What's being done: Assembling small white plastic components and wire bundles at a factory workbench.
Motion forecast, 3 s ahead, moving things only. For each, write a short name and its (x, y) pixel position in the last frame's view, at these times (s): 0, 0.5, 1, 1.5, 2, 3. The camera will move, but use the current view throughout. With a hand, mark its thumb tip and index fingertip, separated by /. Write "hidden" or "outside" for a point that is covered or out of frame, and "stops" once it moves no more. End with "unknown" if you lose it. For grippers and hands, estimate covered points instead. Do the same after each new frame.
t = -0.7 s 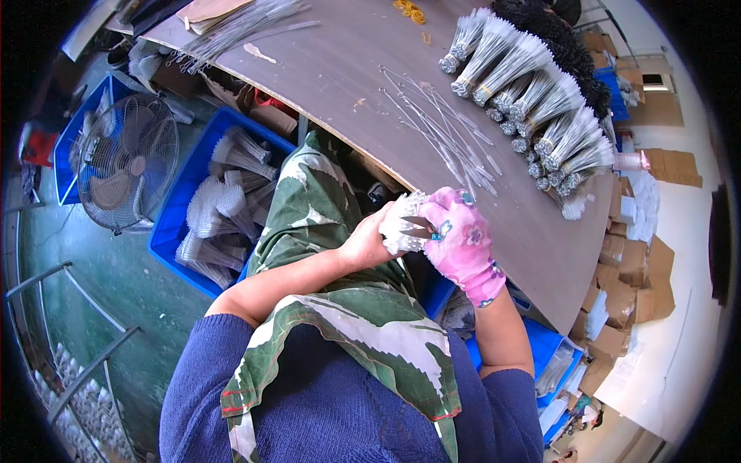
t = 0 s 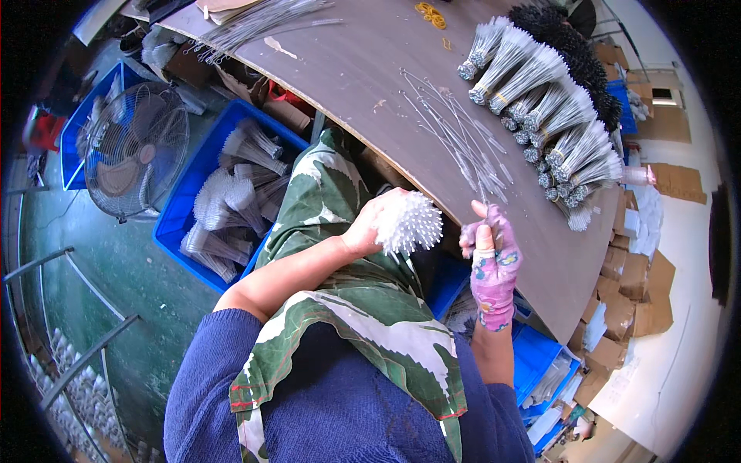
small metal snips: (493, 235) (468, 240) (467, 239) hidden hidden hidden
single thin wire brush: (482, 194) (454, 215) (453, 216) (453, 230) (439, 233) hidden
left hand: (408, 220)/(416, 204) (409, 229)/(416, 217) (404, 234)/(422, 212) (408, 236)/(414, 209) (397, 225)/(411, 204) (391, 224)/(409, 203)
right hand: (482, 227)/(477, 206) (457, 234)/(455, 219) (454, 237)/(456, 219) (467, 234)/(457, 241) (450, 234)/(451, 241) (446, 236)/(450, 246)

